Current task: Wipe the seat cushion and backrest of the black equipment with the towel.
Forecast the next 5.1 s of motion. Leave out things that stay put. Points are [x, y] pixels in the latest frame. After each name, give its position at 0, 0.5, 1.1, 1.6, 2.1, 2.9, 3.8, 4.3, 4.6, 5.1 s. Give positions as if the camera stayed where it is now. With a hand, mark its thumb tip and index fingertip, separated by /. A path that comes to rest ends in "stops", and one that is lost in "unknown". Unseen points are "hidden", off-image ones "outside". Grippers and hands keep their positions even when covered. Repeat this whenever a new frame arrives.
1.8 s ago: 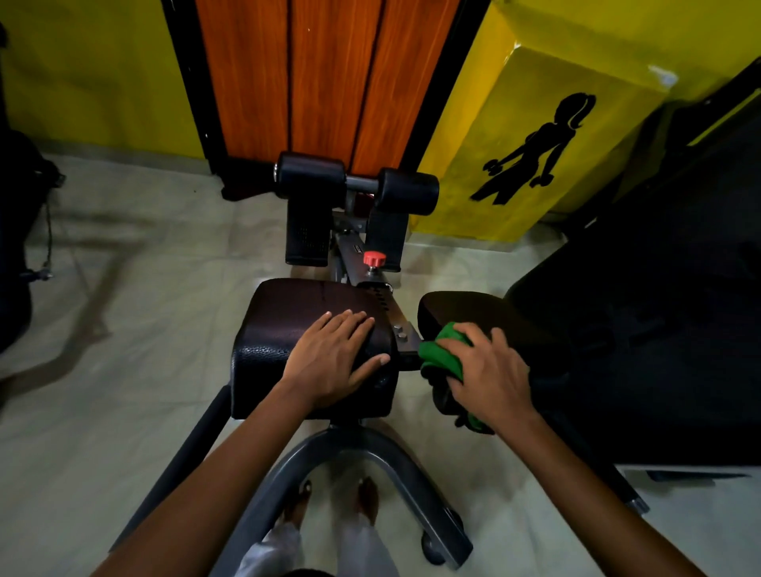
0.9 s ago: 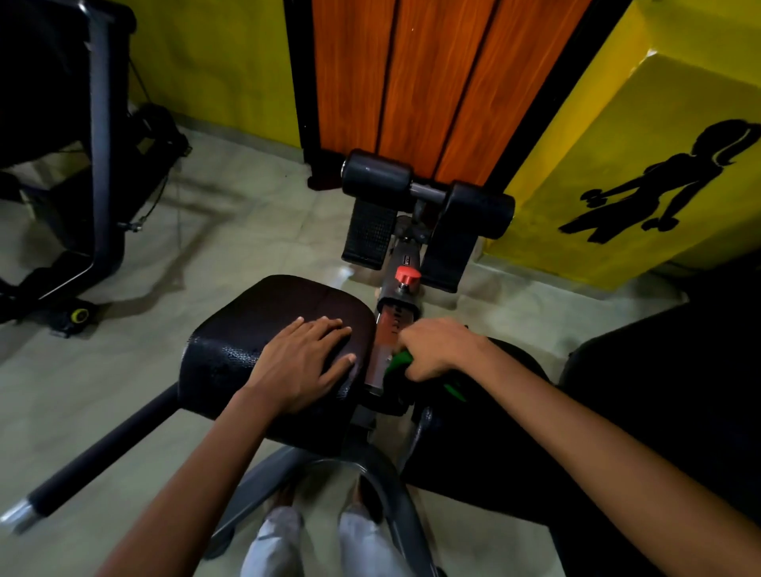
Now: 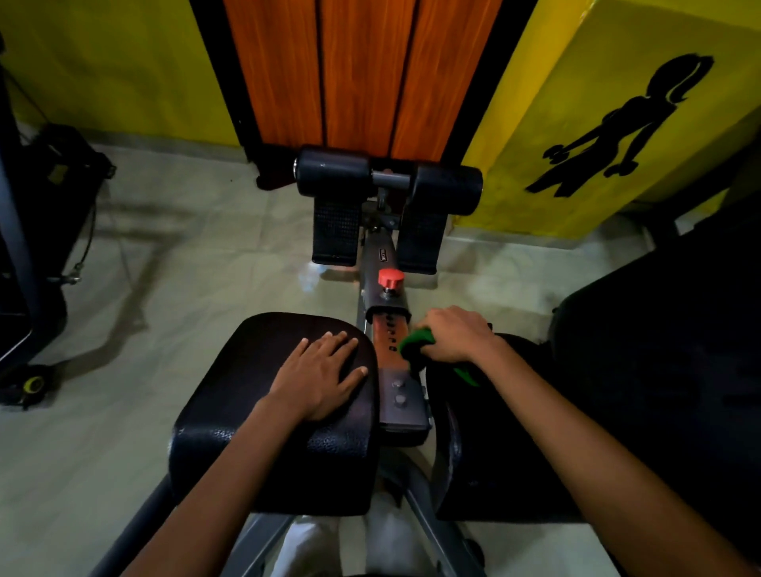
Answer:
green and black towel: [430, 352] [451, 342] [471, 363] [465, 349] [481, 353] [532, 398] [541, 365] [523, 346] [567, 351] [597, 381]
left hand: [364, 365]/[357, 330] [427, 373]/[421, 341] [426, 368]/[415, 341] [371, 364]/[364, 334] [370, 364]/[364, 336] [370, 363]/[363, 335] [510, 388]/[485, 351] [509, 380]/[484, 344] [525, 372]/[500, 339] [569, 385]/[540, 351]
right hand: [420, 352]/[415, 339] [443, 338]/[435, 329] [464, 367]/[448, 339] [454, 346]/[450, 324] [473, 352]/[476, 334] [526, 389]/[533, 356] [536, 364]/[538, 343] [516, 342]/[508, 325] [559, 349]/[561, 346] [589, 375]/[597, 379]

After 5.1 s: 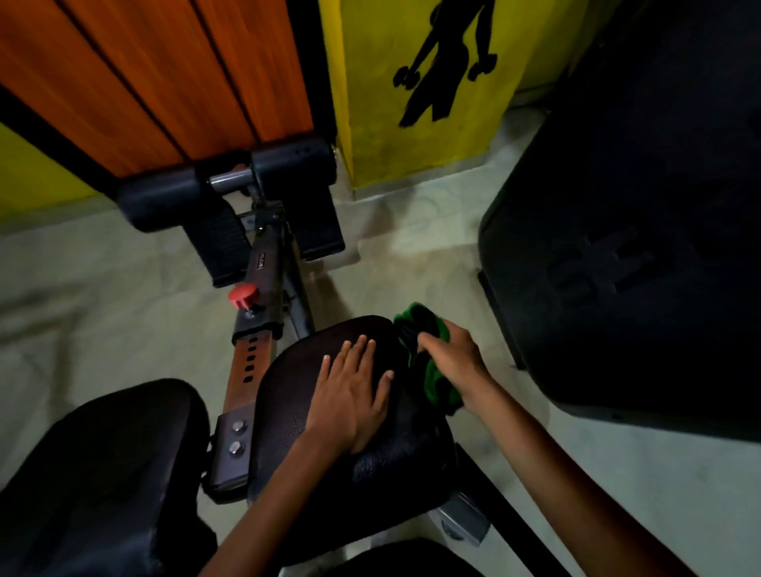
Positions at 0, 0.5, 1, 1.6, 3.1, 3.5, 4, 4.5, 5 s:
green and black towel: [427, 349] [431, 354] [408, 318] [348, 305] [226, 368] [112, 504] outside outside outside
left hand: [390, 368]/[371, 334] [382, 362]/[357, 328] [347, 354]/[323, 323] [334, 365]/[321, 336] [148, 475]/[168, 430] outside/[25, 530] outside/[19, 536] outside/[20, 534] outside/[16, 531]
right hand: [421, 343]/[423, 348] [418, 345]/[420, 347] [397, 311]/[399, 316] [329, 319]/[334, 319] [198, 390]/[198, 349] [93, 523]/[80, 471] outside outside outside

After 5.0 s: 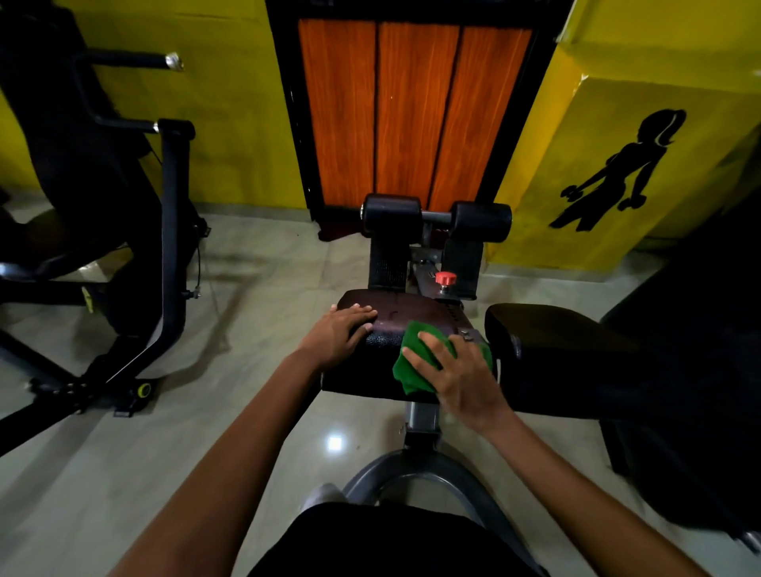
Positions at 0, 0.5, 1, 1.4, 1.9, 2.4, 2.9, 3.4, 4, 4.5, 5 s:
green and black towel: [428, 358] [408, 377] [386, 375] [363, 373] [328, 377] [329, 374] [328, 420] [361, 414] [448, 428] [466, 378] [466, 343]
left hand: [368, 326]/[374, 311] [364, 325]/[373, 311] [350, 325]/[368, 313] [331, 324]/[365, 313] [329, 325]/[365, 313] [327, 320]/[364, 313] [357, 360]/[396, 340] [363, 364]/[404, 341] [376, 382]/[412, 348] [385, 387]/[415, 346] [381, 367]/[408, 343]
right hand: [436, 372]/[408, 351] [411, 392]/[380, 376] [386, 381]/[360, 368] [364, 388]/[338, 367] [323, 386]/[316, 356] [308, 385]/[307, 362] [341, 402]/[351, 401] [377, 406]/[381, 401] [457, 414]/[464, 402] [465, 357]/[470, 342] [453, 335]/[479, 319]

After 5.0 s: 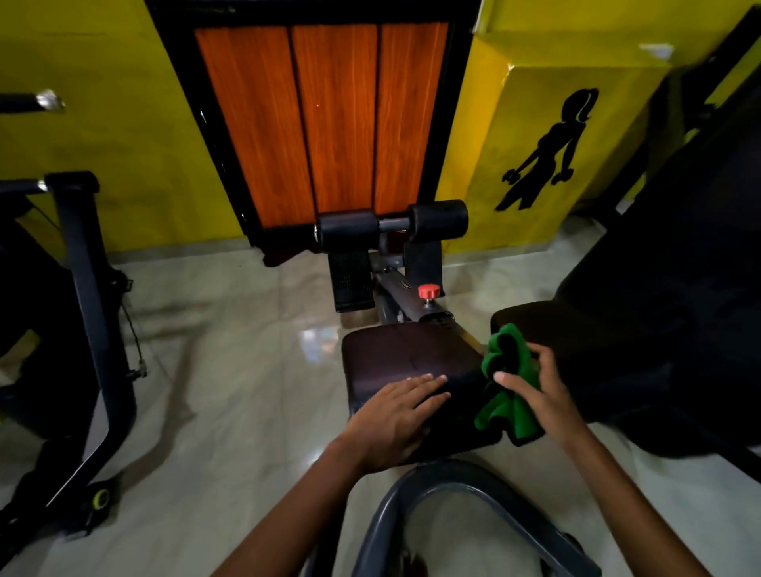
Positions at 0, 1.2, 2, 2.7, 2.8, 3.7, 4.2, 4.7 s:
green and black towel: [508, 381] [501, 377] [381, 431] [345, 378] [343, 372] [333, 368] [344, 341] [373, 356]
left hand: [427, 432]/[446, 395] [411, 388]/[441, 390] [405, 353]/[424, 387] [389, 357]/[415, 398] [390, 361]/[415, 396] [392, 365]/[416, 396] [392, 365]/[416, 394] [434, 325]/[452, 337]
right hand: [492, 375]/[512, 350] [485, 361]/[516, 353] [399, 415]/[414, 459] [367, 373]/[349, 409] [365, 372]/[346, 401] [341, 364]/[333, 380] [349, 339]/[344, 359] [377, 347]/[388, 366]

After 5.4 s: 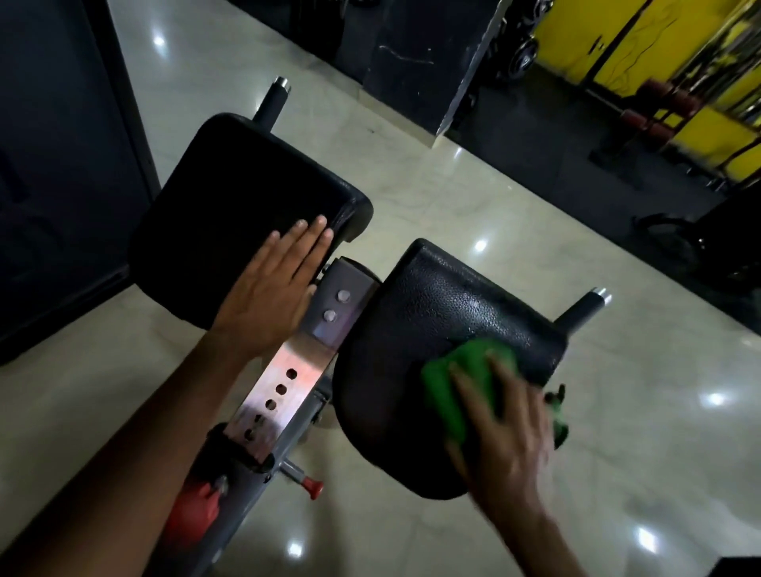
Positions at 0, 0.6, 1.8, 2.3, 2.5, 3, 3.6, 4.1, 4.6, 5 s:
green and black towel: [482, 389] [448, 345] [413, 278] [374, 360] [374, 383] [464, 351] [479, 318] [470, 409] outside outside
left hand: [311, 278]/[318, 224] [317, 268]/[324, 221] [312, 270]/[314, 213] [312, 270]/[315, 213] [312, 272]/[315, 216] [309, 288]/[312, 226] [318, 293]/[314, 236] [352, 412]/[374, 373] outside/[194, 566] outside
right hand: [446, 415]/[454, 369] [418, 368]/[417, 320] [325, 317]/[334, 293] [310, 433]/[325, 422] [353, 479]/[359, 467] [433, 378]/[418, 356] [443, 334]/[445, 297] [429, 435]/[430, 388] outside/[292, 516] outside

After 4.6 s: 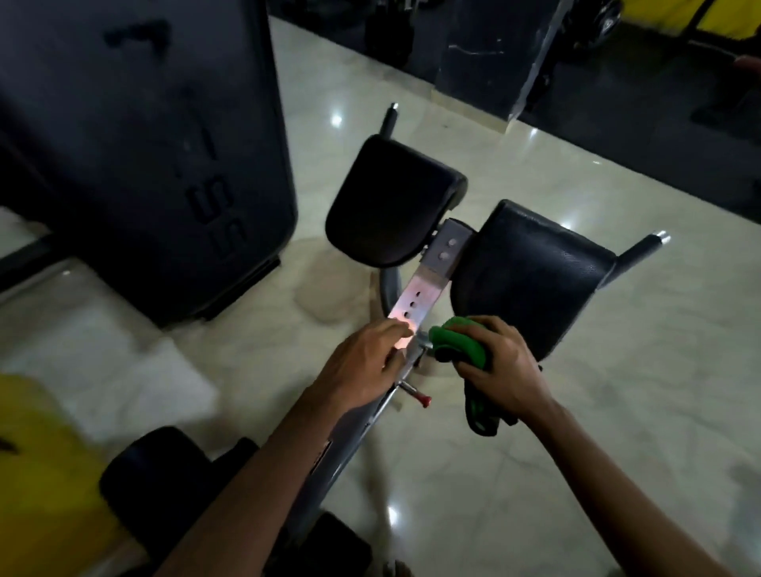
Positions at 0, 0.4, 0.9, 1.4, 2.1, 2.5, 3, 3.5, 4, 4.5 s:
green and black towel: [468, 357] [359, 454] outside outside outside outside outside outside outside outside
left hand: [402, 350]/[412, 334] [291, 474]/[294, 448] outside outside outside outside outside outside outside outside
right hand: [457, 364]/[449, 322] [349, 468]/[326, 425] outside/[251, 574] outside outside outside outside outside outside outside

